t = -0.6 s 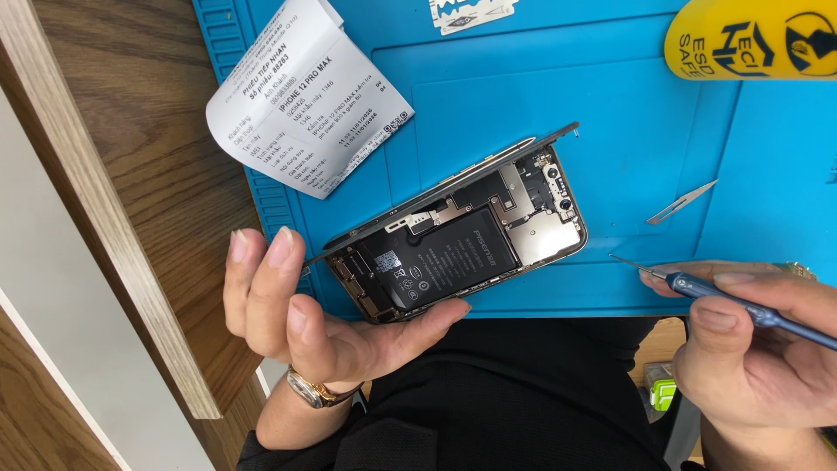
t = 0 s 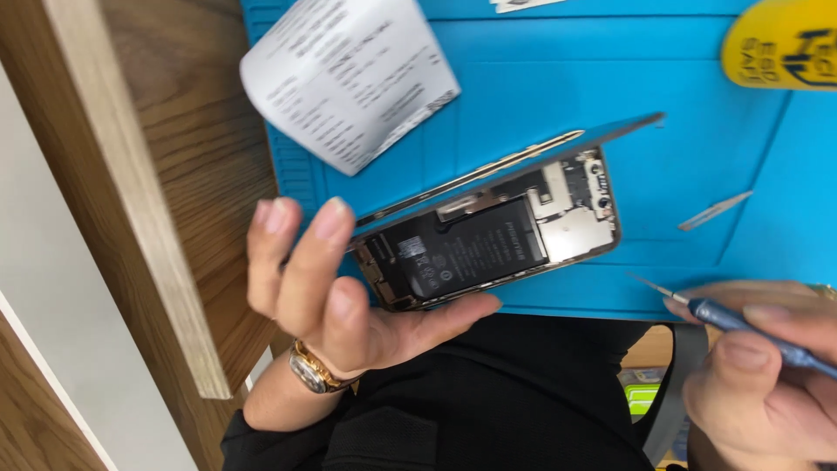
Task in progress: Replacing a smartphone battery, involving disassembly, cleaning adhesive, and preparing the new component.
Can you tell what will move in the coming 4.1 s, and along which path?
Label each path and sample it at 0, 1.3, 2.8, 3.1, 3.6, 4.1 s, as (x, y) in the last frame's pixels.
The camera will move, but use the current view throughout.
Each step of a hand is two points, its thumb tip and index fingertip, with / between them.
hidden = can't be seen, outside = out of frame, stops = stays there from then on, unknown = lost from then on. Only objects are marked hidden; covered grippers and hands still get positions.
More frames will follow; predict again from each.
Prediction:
blue precision screwdriver: (748, 330) (539, 300) (782, 362) (787, 286) (762, 279) (747, 315)
opened smartphone: (484, 225) (319, 250) (357, 258) (475, 229) (505, 236) (499, 235)
left hand: (493, 303)/(343, 289) (385, 349)/(215, 333) (407, 336)/(266, 301) (487, 302)/(310, 297) (489, 305)/(347, 321) (499, 304)/(340, 325)
right hand: (727, 319)/(752, 304) (494, 272)/(504, 250) (813, 359)/(824, 382) (815, 316)/(784, 278) (779, 292)/(792, 276) (776, 309)/(700, 307)

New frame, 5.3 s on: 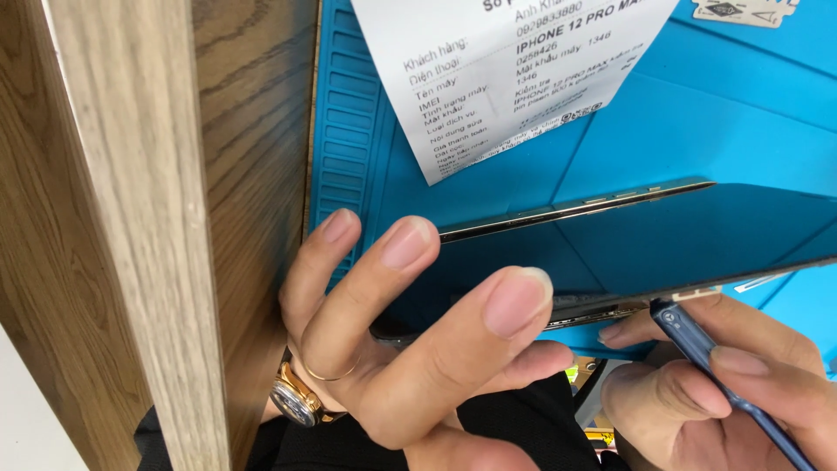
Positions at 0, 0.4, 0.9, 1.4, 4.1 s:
blue precision screwdriver: (719, 373) (729, 379) (731, 286) (768, 318) hidden
opened smartphone: (588, 255) (601, 260) (616, 357) (626, 402) outside
right hand: (688, 330)/(740, 346) (691, 341)/(754, 351) (757, 333)/(760, 284) (801, 398)/(678, 316) unknown

